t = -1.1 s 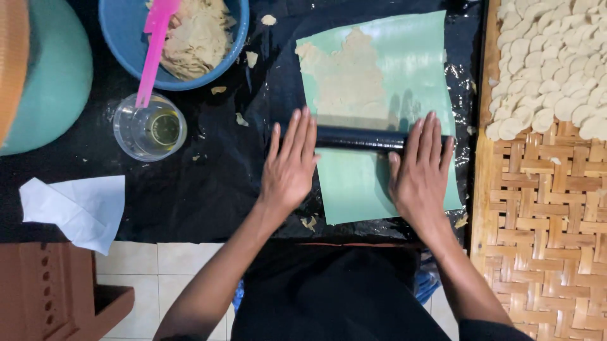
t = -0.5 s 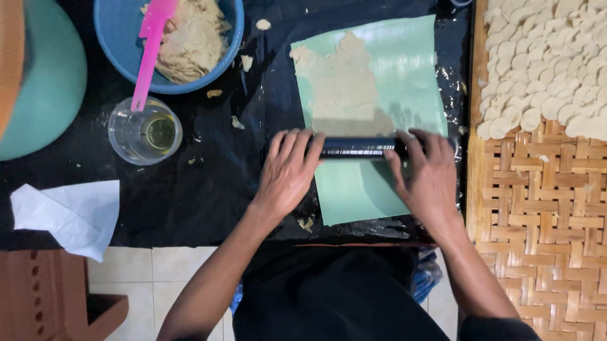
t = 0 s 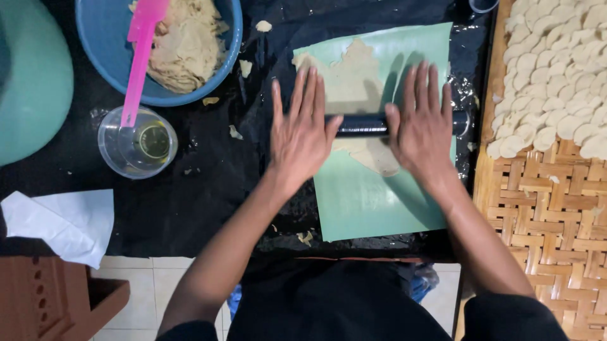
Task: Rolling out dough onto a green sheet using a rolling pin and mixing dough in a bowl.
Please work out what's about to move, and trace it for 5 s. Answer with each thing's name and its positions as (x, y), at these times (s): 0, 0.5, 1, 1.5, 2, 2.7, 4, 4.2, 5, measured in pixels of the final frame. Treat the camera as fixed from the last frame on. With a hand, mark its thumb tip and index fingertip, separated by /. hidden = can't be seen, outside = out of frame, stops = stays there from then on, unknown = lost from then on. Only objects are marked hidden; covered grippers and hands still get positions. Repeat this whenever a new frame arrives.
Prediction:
black rolling pin: (372, 125) (371, 118) (369, 81) (365, 114) (364, 147) (370, 121) (285, 93) (261, 99) (260, 83)
green plastic sheet: (376, 138) (382, 130) (382, 130) (382, 130) (382, 130) (382, 130) (390, 149) stops
flattened dough piece: (353, 102) (357, 101) (357, 101) (357, 101) (357, 101) (357, 101) (357, 101) (357, 101) (360, 113)
left hand: (340, 121)/(316, 78) (341, 112)/(315, 63) (333, 98)/(323, 65) (330, 119)/(310, 72) (321, 184)/(316, 150) (336, 132)/(326, 100) (277, 159)/(249, 147) (261, 156)/(234, 147) (263, 140)/(235, 134)
right hand: (390, 106)/(413, 68) (392, 101)/(417, 62) (397, 44)/(429, 6) (387, 119)/(412, 80) (378, 203)/(403, 163) (400, 108)/(413, 76) (381, 248)/(374, 226) (359, 224)/(361, 206) (340, 52)/(338, 47)

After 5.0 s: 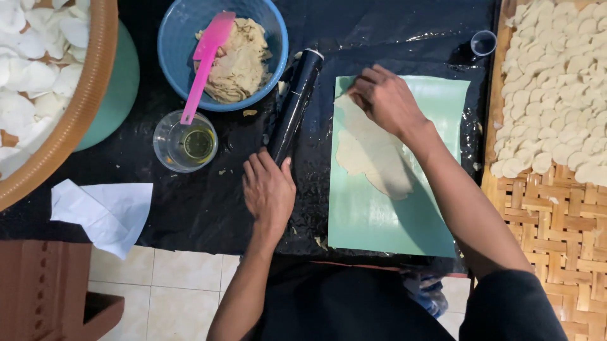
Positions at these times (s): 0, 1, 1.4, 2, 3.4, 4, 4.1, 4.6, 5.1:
black rolling pin: (292, 112) (367, 91) (366, 96) (356, 148) (319, 104) (309, 102) stops
green plastic sheet: (396, 166) (396, 166) (396, 166) (403, 198) (404, 195) (412, 176) stops
flattened dough piece: (370, 142) (375, 146) (375, 146) (377, 174) (389, 177) stops
pink spatula: (206, 64) (206, 64) (206, 64) (206, 64) (206, 64) (213, 41) (226, 43) (255, 28) (230, 36)
left hand: (288, 158)/(265, 151) (329, 104)/(336, 63) (333, 100)/(335, 60) (320, 158)/(325, 129) (297, 154)/(282, 129) (196, 51)/(191, 47) (222, 54)/(202, 46) (237, 20)/(231, 26) (228, 41)/(218, 39)
right hand: (355, 96)/(354, 93) (398, 77)/(422, 45) (398, 86)/(423, 55) (385, 156)/(404, 122) (439, 108)/(445, 103) (363, 80)/(367, 65) (333, 67)/(337, 51) (283, 50)/(281, 39) (276, 59)/(281, 39)

